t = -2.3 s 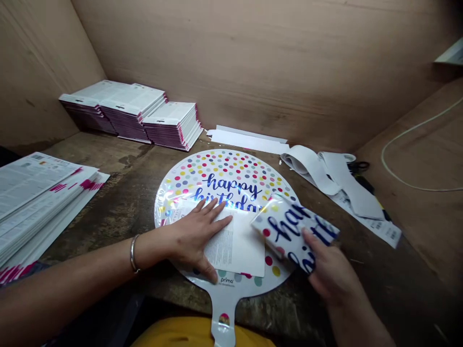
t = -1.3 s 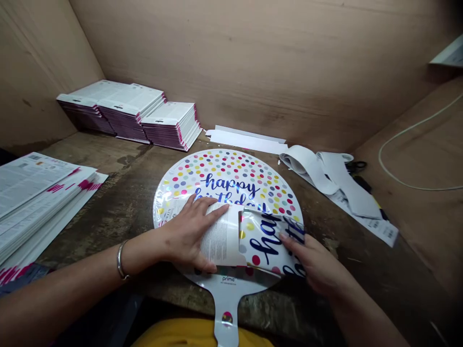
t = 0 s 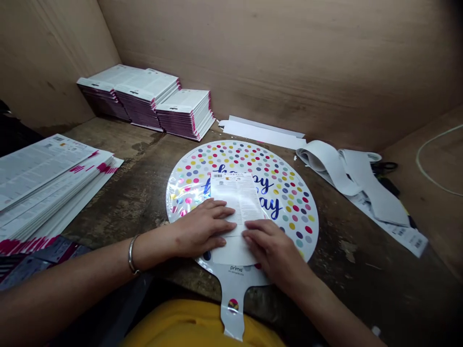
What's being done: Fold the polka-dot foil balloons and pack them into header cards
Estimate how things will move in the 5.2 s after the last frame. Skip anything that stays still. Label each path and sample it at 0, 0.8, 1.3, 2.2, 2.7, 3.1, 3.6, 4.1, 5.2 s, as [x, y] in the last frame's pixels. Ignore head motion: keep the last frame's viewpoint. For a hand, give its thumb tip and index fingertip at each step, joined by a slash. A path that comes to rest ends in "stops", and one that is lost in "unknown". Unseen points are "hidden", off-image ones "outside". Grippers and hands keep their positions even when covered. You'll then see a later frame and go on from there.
white printed header card sleeve: [236, 214] [236, 213] [238, 213] [238, 213] [239, 217] [238, 212] [240, 208] [241, 204] [249, 201]
left hand: [225, 244]/[237, 226] [222, 242]/[229, 223] [222, 244]/[229, 223] [221, 242]/[229, 224] [220, 240]/[230, 222] [216, 235]/[226, 218] [227, 246]/[232, 241] [229, 226]/[224, 222] [248, 224]/[245, 212]
right hand: [253, 239]/[244, 235] [234, 236]/[228, 239] [237, 239]/[227, 236] [229, 234]/[227, 238] [248, 232]/[238, 219] [307, 264]/[300, 255] [254, 251]/[247, 242] [255, 229]/[262, 229] [264, 240]/[260, 217]

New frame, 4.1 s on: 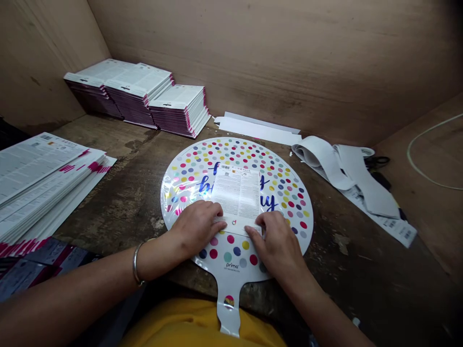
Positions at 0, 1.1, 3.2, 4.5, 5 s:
left hand: [225, 223]/[220, 219] [243, 220]/[241, 208] [206, 194]/[217, 175] [219, 233]/[217, 236] [234, 228]/[236, 233]
right hand: [251, 225]/[257, 225] [260, 235]/[256, 213] unknown

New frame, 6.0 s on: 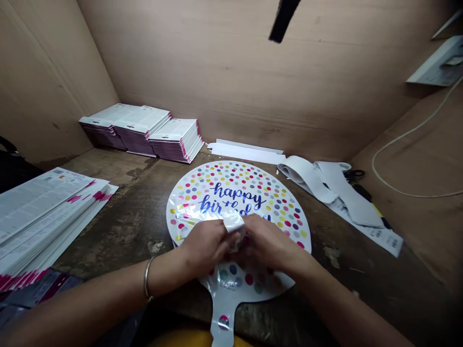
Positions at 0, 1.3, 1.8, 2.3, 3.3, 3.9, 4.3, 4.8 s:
polka-dot happy birthday foil balloon: [237, 206] hidden hidden [257, 162] [228, 211] [236, 192] stops
left hand: [238, 233]/[235, 237] [223, 225]/[219, 196] [260, 191]/[269, 182] [243, 190]/[239, 166] [184, 234]/[196, 233] [188, 190]/[180, 197] [185, 190]/[179, 197] [182, 190]/[177, 191]

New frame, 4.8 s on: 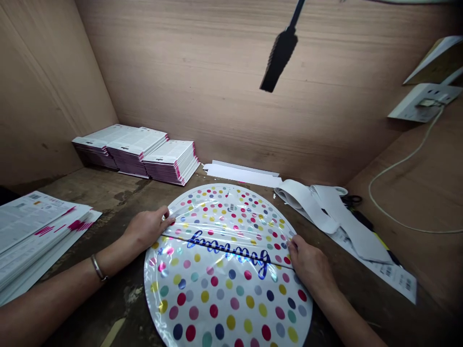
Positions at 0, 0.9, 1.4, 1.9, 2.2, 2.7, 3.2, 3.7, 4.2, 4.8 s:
polka-dot happy birthday foil balloon: [230, 224] [224, 227] [233, 227] [227, 226] [244, 229] [226, 281] [218, 281] [220, 233] [222, 237] [223, 238]
left hand: [172, 217]/[167, 217] [230, 281]/[237, 250] [143, 233]/[136, 212] [228, 259]/[229, 250] [228, 260]/[233, 253] [195, 289]/[204, 276] [184, 282]/[196, 269] [181, 242]/[181, 240] [180, 256]/[187, 255] [227, 261]/[225, 233]
right hand: [289, 241]/[290, 248] [298, 273]/[298, 247] [259, 271]/[252, 249] [291, 268]/[273, 249] [279, 302]/[267, 297] [287, 308]/[265, 281] [265, 289]/[252, 268] [260, 246]/[262, 255] [259, 244]/[264, 254] [261, 242]/[266, 235]

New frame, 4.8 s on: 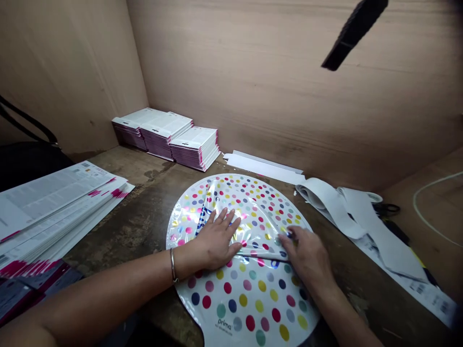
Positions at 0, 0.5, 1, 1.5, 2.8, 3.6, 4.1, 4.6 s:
polka-dot happy birthday foil balloon: [240, 225] [238, 221] [241, 222] [239, 223] [238, 256] [241, 253] [240, 237] [242, 236]
left hand: [244, 245]/[243, 220] [245, 248]/[243, 220] [216, 233]/[223, 213] [220, 202]/[210, 196] [199, 255]/[206, 260] [194, 251]/[203, 254] [203, 229]/[203, 225] [207, 227]/[214, 217]
right hand: [279, 234]/[284, 229] [263, 237]/[260, 220] [243, 240]/[239, 223] [243, 240]/[240, 223] [278, 287]/[267, 276] [271, 295]/[254, 265] [262, 242]/[263, 251] [259, 245]/[261, 253]

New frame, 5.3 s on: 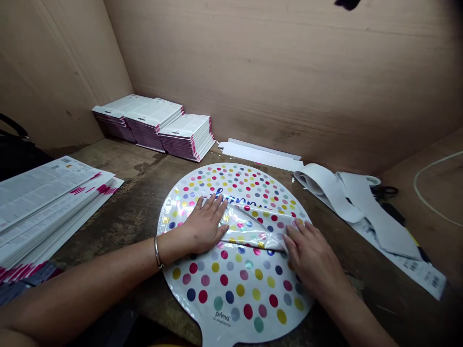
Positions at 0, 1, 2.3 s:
polka-dot happy birthday foil balloon: [250, 227] [234, 245] [232, 235]
left hand: [227, 226]/[227, 202] [209, 241]/[223, 241] [218, 235]/[212, 233]
right hand: [277, 236]/[276, 223] [250, 241]/[246, 223] [254, 250]/[250, 242]

